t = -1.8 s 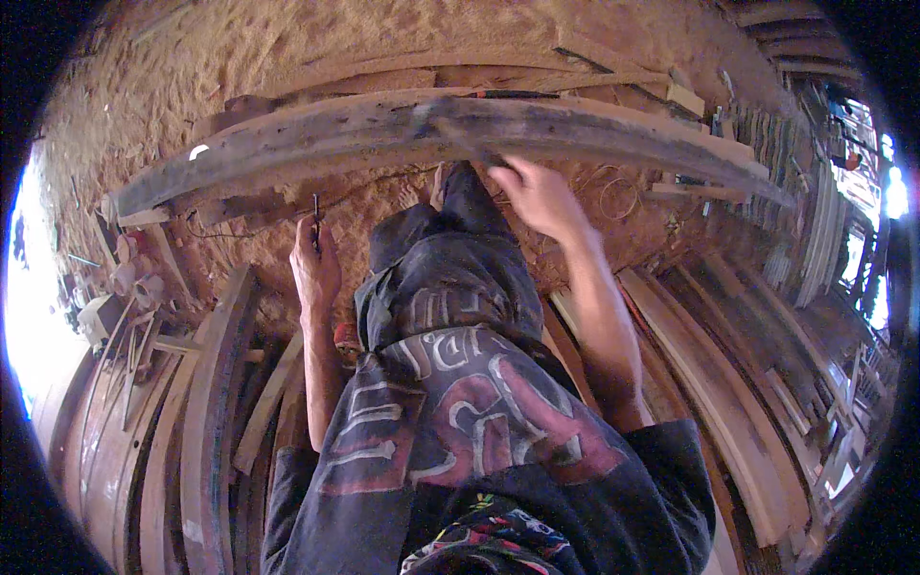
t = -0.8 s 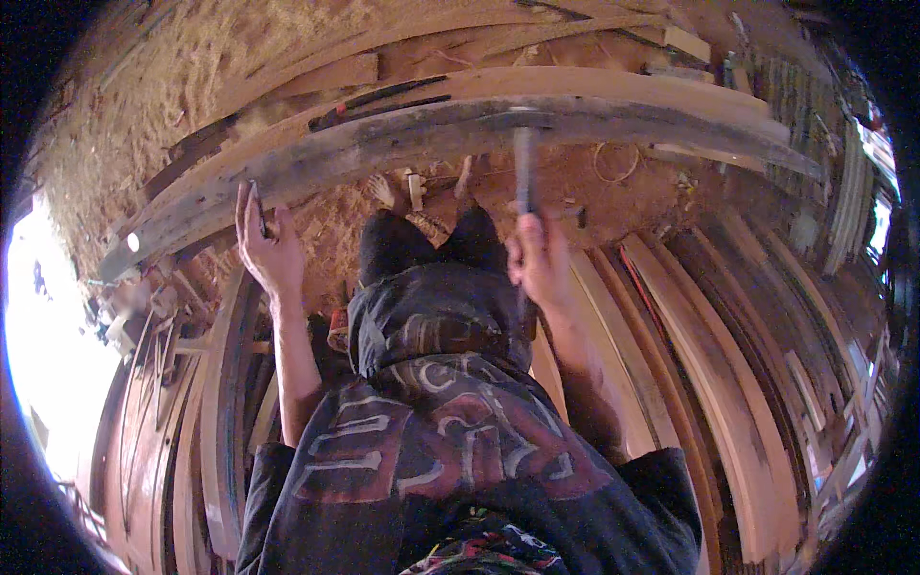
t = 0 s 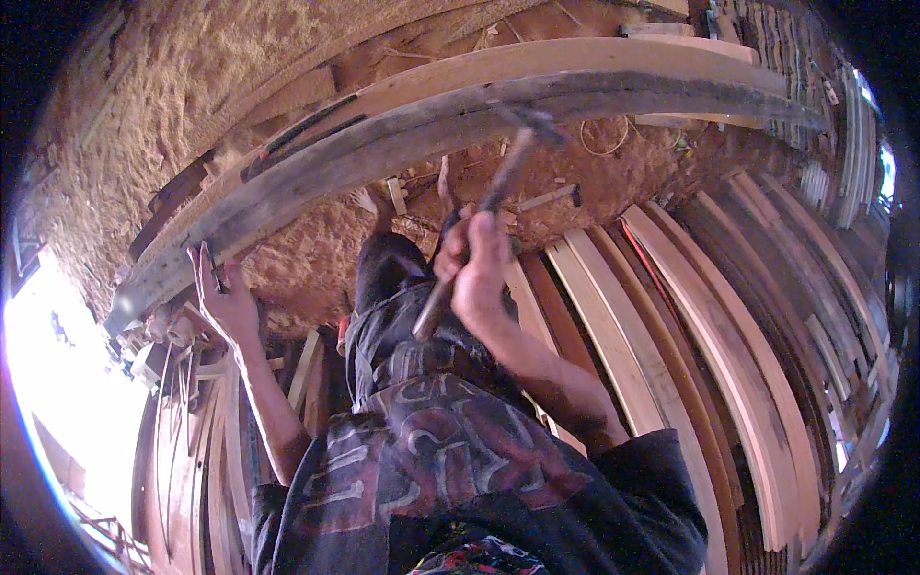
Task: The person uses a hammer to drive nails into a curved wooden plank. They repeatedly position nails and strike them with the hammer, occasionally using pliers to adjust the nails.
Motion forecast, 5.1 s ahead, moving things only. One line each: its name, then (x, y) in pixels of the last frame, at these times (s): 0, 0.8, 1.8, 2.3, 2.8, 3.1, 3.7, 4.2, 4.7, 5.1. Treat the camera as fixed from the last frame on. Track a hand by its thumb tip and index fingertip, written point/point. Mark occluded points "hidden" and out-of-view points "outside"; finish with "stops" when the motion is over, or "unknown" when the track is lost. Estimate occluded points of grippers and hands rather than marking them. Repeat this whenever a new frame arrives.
hammer with wooden handle: (490, 201) (624, 216) (628, 234) (657, 213) (688, 166) (671, 154) (713, 177) (758, 175) (847, 224) (862, 427)
long nail-like metal punch: (214, 269) (539, 35) (542, 46) (558, 64) (571, 64) (569, 60) (562, 64) (553, 59) (552, 70) (559, 58)
left hand: (225, 261)/(200, 244) (539, 45)/(547, 41) (534, 58)/(546, 46) (539, 78)/(564, 57) (543, 75)/(577, 56) (550, 80)/(584, 60) (543, 77)/(566, 60) (551, 77)/(558, 60) (559, 80)/(555, 63) (563, 67)/(565, 51)
right hand: (486, 213)/(466, 216) (600, 227)/(620, 217) (613, 243)/(611, 228) (630, 246)/(647, 216) (680, 216)/(703, 179) (669, 206)/(684, 173) (708, 222)/(716, 192) (719, 204)/(726, 187) (848, 236)/(826, 222) unknown

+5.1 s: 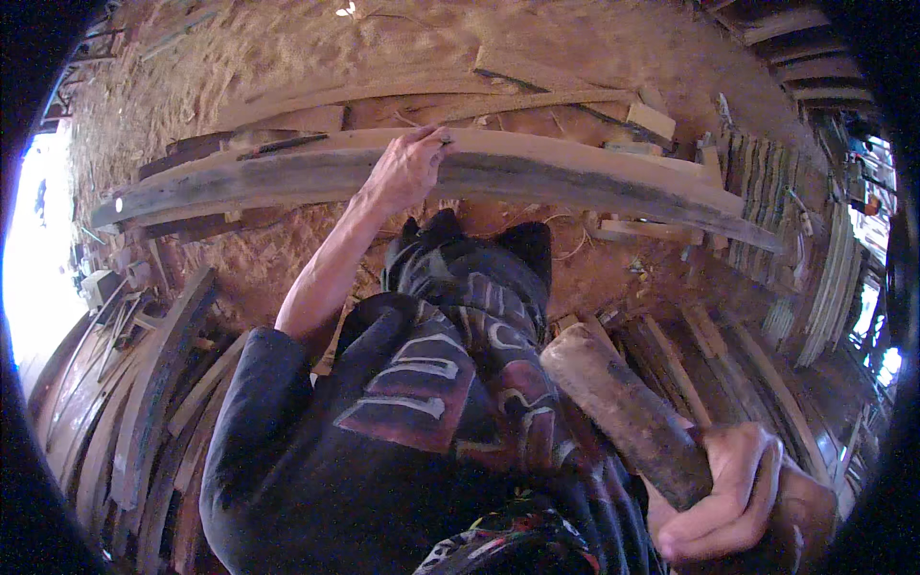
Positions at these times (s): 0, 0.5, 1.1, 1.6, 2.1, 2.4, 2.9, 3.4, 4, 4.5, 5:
hammer with wooden handle: (676, 467) (699, 435) (719, 357) (622, 130) (511, 109) (490, 87) (493, 61) (564, 100) (604, 173) (609, 187) (605, 195)
long nail-like metal punch: (443, 142) (434, 140) (328, 166) (402, 128) (418, 120) (430, 123) (433, 122) (431, 126) hidden hidden (241, 137)
black pliers with orange bands: (279, 145) (279, 145) (279, 145) (279, 145) (279, 145) (279, 145) (279, 145) (279, 145) (282, 161) (269, 129) (364, 79)
left hand: (444, 149)/(449, 138) (434, 149)/(437, 139) (320, 160)/(328, 153) (407, 139)/(405, 132) (421, 133)/(421, 128) (433, 132)/(431, 126) (436, 134)/(434, 129) (434, 139)/(433, 128) (302, 137)/(296, 118) (278, 131)/(283, 114) (279, 80)/(256, 63)
right hand: (702, 560)/(718, 557) (764, 509)/(774, 508) unknown

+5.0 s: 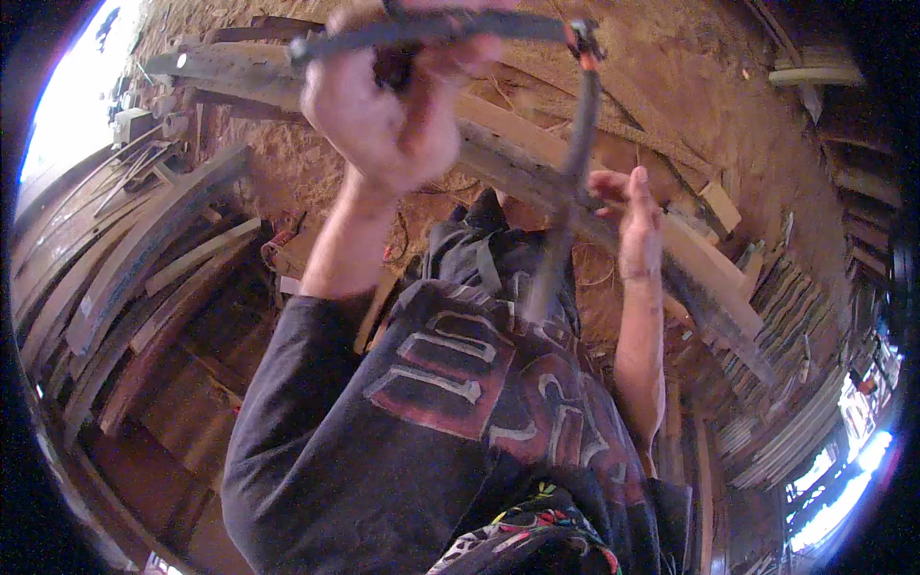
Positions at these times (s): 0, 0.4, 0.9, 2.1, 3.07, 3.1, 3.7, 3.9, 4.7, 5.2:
hammer with wooden handle: (670, 280) (670, 280) (670, 280) (670, 280) (670, 280) (670, 280) (674, 253) (667, 248) (718, 346) (675, 291)
long nail-like metal punch: (395, 65) (397, 59) (398, 57) (419, 61) hidden hidden hidden hidden hidden hidden
black pliers with orange bands: (539, 79) (589, 227) (592, 218) (587, 206) (569, 191) (560, 192) (547, 234) (542, 238) (565, 228) (577, 217)
left hand: (468, 33)/outside (579, 284)/(607, 276) (397, 63)/(384, 56) (418, 64)/(400, 54) (506, 157)/(509, 150) (519, 175)/(525, 171) (511, 193)/(524, 189) (516, 189)/(517, 192) (549, 193)/(537, 191) (559, 201)/(534, 179)
right hand: (635, 173)/(605, 167) (647, 222)/(604, 195) (612, 258)/(603, 237) (593, 235)/(599, 219) (550, 231)/(565, 210) (537, 232)/(554, 205) (636, 263)/(651, 242) (640, 254)/(650, 235) (715, 361)/(723, 343) (647, 292)/(650, 274)

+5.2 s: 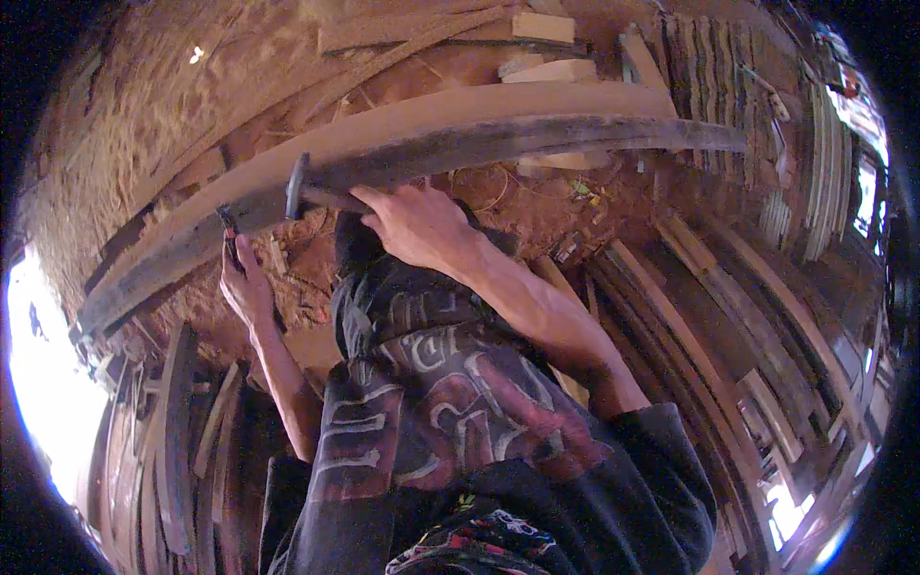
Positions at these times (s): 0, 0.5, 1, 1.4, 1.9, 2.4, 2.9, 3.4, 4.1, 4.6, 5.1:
hammer with wooden handle: (359, 204) (634, 192) (575, 206) (637, 188) (634, 194) (669, 203) (680, 184) (620, 167) (691, 167) (678, 172) (661, 167)
long nail-like metal punch: hidden hidden hidden hidden hidden (462, 47) (504, 230) (535, 203) (574, 102) (539, 127) (593, 170)
black pliers with orange bands: (234, 247) (264, 270) (330, 137) (552, 77) (573, 99) (595, 105) stops
left hand: (239, 237)/(233, 231) (254, 234)/(238, 230) (325, 130)/(300, 124) (538, 87)/(533, 65) (555, 100)/(549, 88) (471, 66)/(462, 55) (487, 210)/(483, 202) (533, 198)/(524, 184) (581, 114)/(581, 107) (553, 127)/(549, 114) (603, 188)/(594, 169)
right hand: (373, 220)/(369, 198) (625, 186)/(622, 183) (565, 220)/(561, 209) (628, 188)/(617, 182) (627, 205)/(620, 194) (666, 211)/(658, 206) (683, 196)/(681, 175) (632, 183)/(622, 158) (686, 178)/(677, 180) (675, 186)/(670, 172) (661, 186)/(661, 164)

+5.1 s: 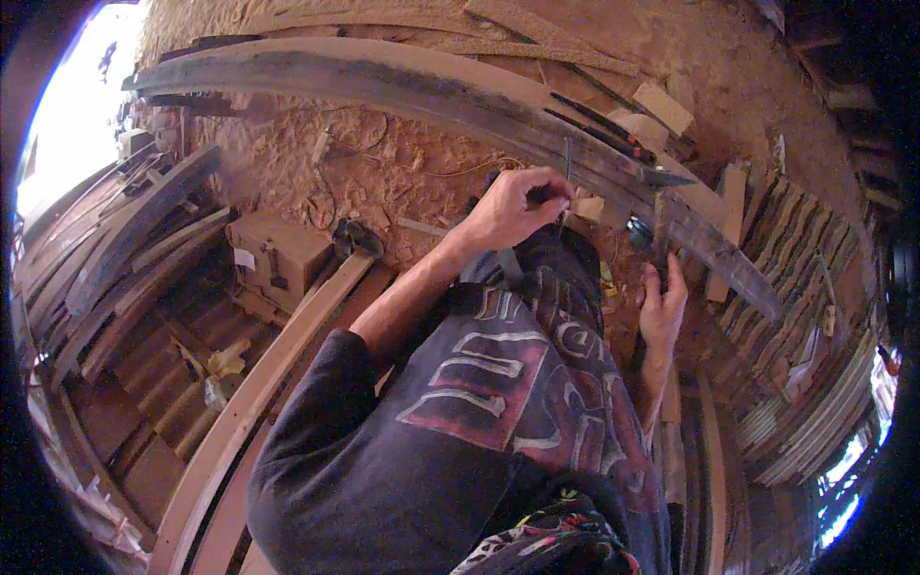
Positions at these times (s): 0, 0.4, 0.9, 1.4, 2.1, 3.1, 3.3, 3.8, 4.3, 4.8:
hammer with wooden handle: (660, 247) (643, 254) (655, 258) (657, 245) (758, 310) (656, 240) (715, 286) (648, 251) (669, 306) (663, 288)
long nail-like metal punch: (566, 184) (582, 108) (584, 113) (592, 126) (604, 146) (612, 156) (612, 154) (609, 163) (588, 150) (613, 104)
left hand: (565, 206)/(570, 186) (579, 121)/(582, 117) (581, 119)/(585, 115) (580, 138)/(590, 124) (576, 152)/(599, 139) (631, 163)/(627, 156) (629, 150)/(624, 155) (628, 157)/(629, 154) (619, 151)/(605, 166) (642, 121)/(622, 140)
right hand: (647, 265)/(664, 248) (630, 270)/(640, 255) (640, 275)/(647, 261) (639, 267)/(652, 246) (719, 317)/(733, 284) (648, 269)/(660, 262) (678, 305)/(676, 292) (636, 274)/(648, 274) (648, 319)/(652, 313) (640, 301)/(638, 296)

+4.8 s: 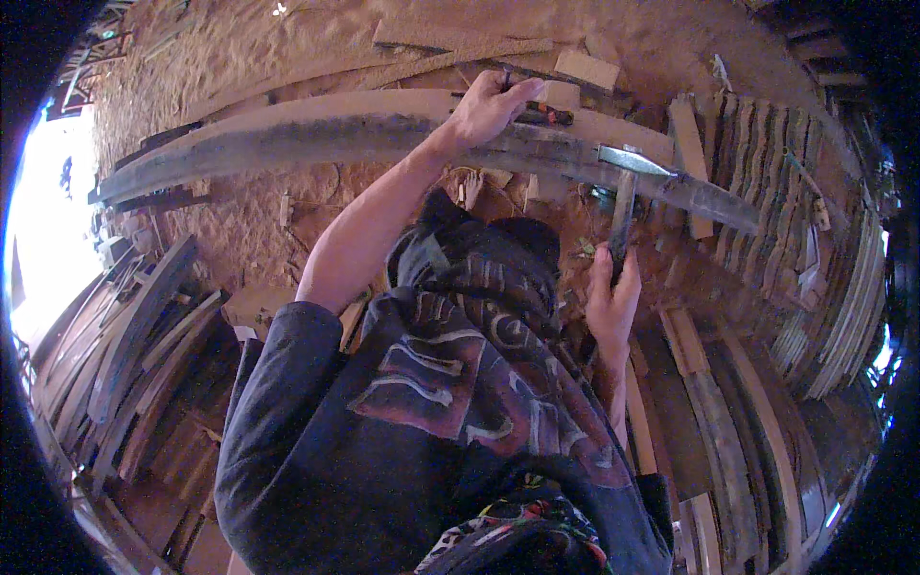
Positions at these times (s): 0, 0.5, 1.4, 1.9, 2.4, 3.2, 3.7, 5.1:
hammer with wooden handle: (620, 234) (615, 239) (601, 195) (645, 224) (643, 234) (628, 232) (624, 228) (619, 234)
long nail-like metal punch: (505, 81) (515, 87) (548, 123) (556, 127) (519, 100) (529, 111) (531, 116) (539, 130)
left hand: (537, 84)/(526, 109) (546, 103)/(525, 119) (564, 149)/(557, 139) (558, 157)/(556, 141) (523, 112)/(526, 107) (533, 124)/(540, 111) (536, 125)/(548, 116) (526, 142)/(548, 132)
right hand: (599, 254)/(599, 250) (595, 256)/(593, 255) (594, 217)/(601, 211) (626, 242)/(614, 235) (620, 251)/(618, 238) (609, 251)/(609, 238) (605, 253)/(605, 238) (603, 262)/(611, 237)

